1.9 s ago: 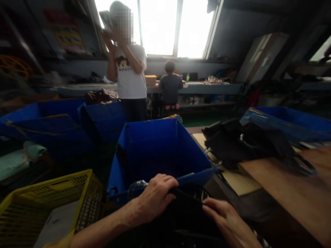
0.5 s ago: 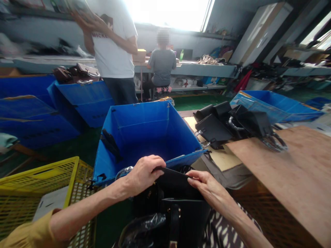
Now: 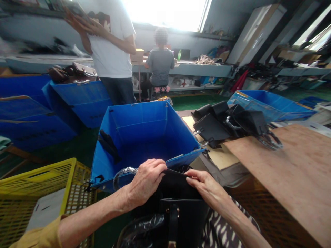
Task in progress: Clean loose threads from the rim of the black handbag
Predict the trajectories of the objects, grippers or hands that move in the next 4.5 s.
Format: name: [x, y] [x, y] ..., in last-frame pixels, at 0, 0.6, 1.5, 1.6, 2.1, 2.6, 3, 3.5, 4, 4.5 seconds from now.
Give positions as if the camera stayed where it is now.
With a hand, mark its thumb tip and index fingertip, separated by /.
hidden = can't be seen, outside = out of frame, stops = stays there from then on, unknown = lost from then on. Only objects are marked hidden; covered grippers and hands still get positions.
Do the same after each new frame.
black handbag: [171, 208] [173, 208] [170, 208] [169, 208] [169, 206] [169, 205] [168, 202] [167, 204] [166, 205] [166, 207]
left hand: [164, 172]/[167, 173] [166, 174]/[166, 177] [164, 174]/[167, 177] [163, 174]/[166, 177] [161, 173]/[165, 169] [157, 172]/[162, 172] [153, 173]/[156, 167] [154, 170]/[156, 172] [152, 171]/[153, 174] [152, 175]/[155, 176]
right hand: [187, 180]/[182, 182] [187, 186]/[184, 187] [177, 175]/[179, 182] [177, 175]/[181, 182] [172, 175]/[171, 179] [174, 175]/[174, 182] [175, 177]/[174, 182] [168, 171]/[174, 181] [166, 170]/[174, 177] [167, 172]/[173, 182]

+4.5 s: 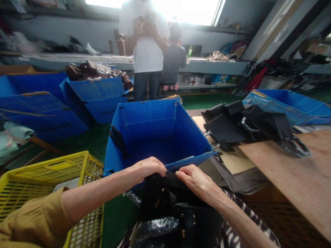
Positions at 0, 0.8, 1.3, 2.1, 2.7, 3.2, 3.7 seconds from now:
black handbag: [180, 210] [179, 218] [175, 217] [172, 224] [174, 230] [182, 222] [189, 228]
left hand: [164, 176]/[167, 176] [173, 181]/[169, 185] [170, 168]/[169, 184] [161, 183]/[160, 187] [175, 192]/[163, 194] [172, 187]/[161, 190] [176, 190]/[165, 195]
right hand: [180, 173]/[187, 185] [180, 178]/[192, 192] [175, 186]/[179, 194] [173, 189]/[179, 198] [174, 187]/[180, 198] [210, 198]/[209, 203] [236, 187]/[225, 196]

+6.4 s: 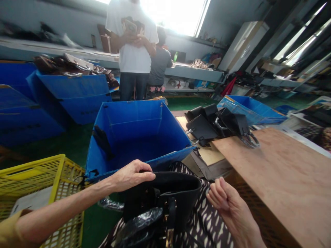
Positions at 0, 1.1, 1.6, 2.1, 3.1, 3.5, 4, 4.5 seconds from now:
black handbag: [163, 205] hidden [197, 196] [175, 202] [175, 196] [176, 203] [176, 207] [175, 209]
left hand: [155, 177]/[150, 184] [161, 178]/[162, 177] [175, 212]/[173, 173] [141, 181]/[154, 178] [144, 176]/[157, 175] [146, 178]/[157, 170] [165, 203]/[176, 189] [162, 216]/[180, 187]

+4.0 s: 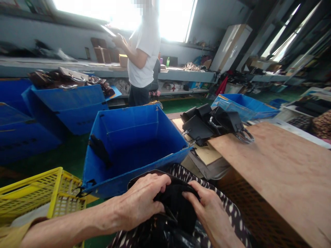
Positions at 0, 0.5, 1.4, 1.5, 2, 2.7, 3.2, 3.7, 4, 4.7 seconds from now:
left hand: [159, 205]/[169, 190] [156, 217]/[173, 188] [162, 196]/[158, 200] [164, 201]/[166, 200] [156, 199]/[155, 208] [157, 178]/[157, 185] [158, 175]/[156, 182] [158, 174]/[156, 182] [156, 174]/[153, 179] [155, 190]/[157, 185]
right hand: [187, 191]/[186, 194] [186, 190]/[183, 193] [183, 189]/[180, 189] [182, 188]/[179, 185] [181, 185]/[179, 185] [181, 186]/[179, 186] [180, 184]/[177, 184] [181, 181]/[177, 181] [179, 183]/[176, 182] [180, 180]/[177, 179]

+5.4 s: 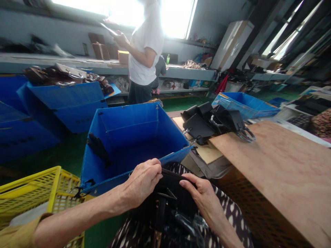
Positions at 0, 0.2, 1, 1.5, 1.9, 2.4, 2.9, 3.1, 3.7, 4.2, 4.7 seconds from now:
black handbag: [168, 205] [168, 205] [168, 204] [163, 198] [168, 205] [165, 204] [164, 208] [162, 206] [161, 203] [158, 201] [132, 206]
left hand: [160, 174]/[158, 179] [159, 175]/[157, 178] [158, 173]/[155, 175] [157, 177]/[153, 178] [158, 173]/[155, 176] [159, 174]/[155, 177] [159, 175]/[158, 179] [156, 177]/[159, 177] [130, 182]/[141, 174] [131, 172]/[139, 173] [140, 161]/[145, 161]
right hand: [181, 180]/[179, 183] [180, 179]/[178, 182] [182, 181]/[179, 183] [182, 181]/[181, 189] [189, 188]/[184, 179] [187, 178]/[183, 182] [169, 176]/[167, 178] [166, 176]/[164, 180] [168, 174]/[166, 176] [168, 174]/[165, 176] [161, 189]/[157, 198]

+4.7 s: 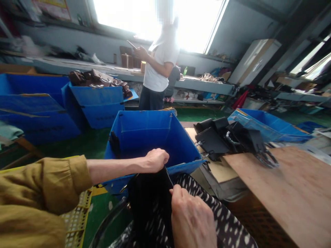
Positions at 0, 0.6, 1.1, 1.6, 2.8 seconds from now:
black handbag: [151, 205] [176, 203] [172, 196] [172, 193] [176, 201]
left hand: [158, 165]/[163, 166] [170, 175]/[179, 173] [170, 171]/[171, 172] [173, 178]/[172, 176] [176, 171]/[175, 175]
right hand: [180, 196]/[175, 203] [199, 185]/[198, 191] [197, 183]/[194, 189] unknown

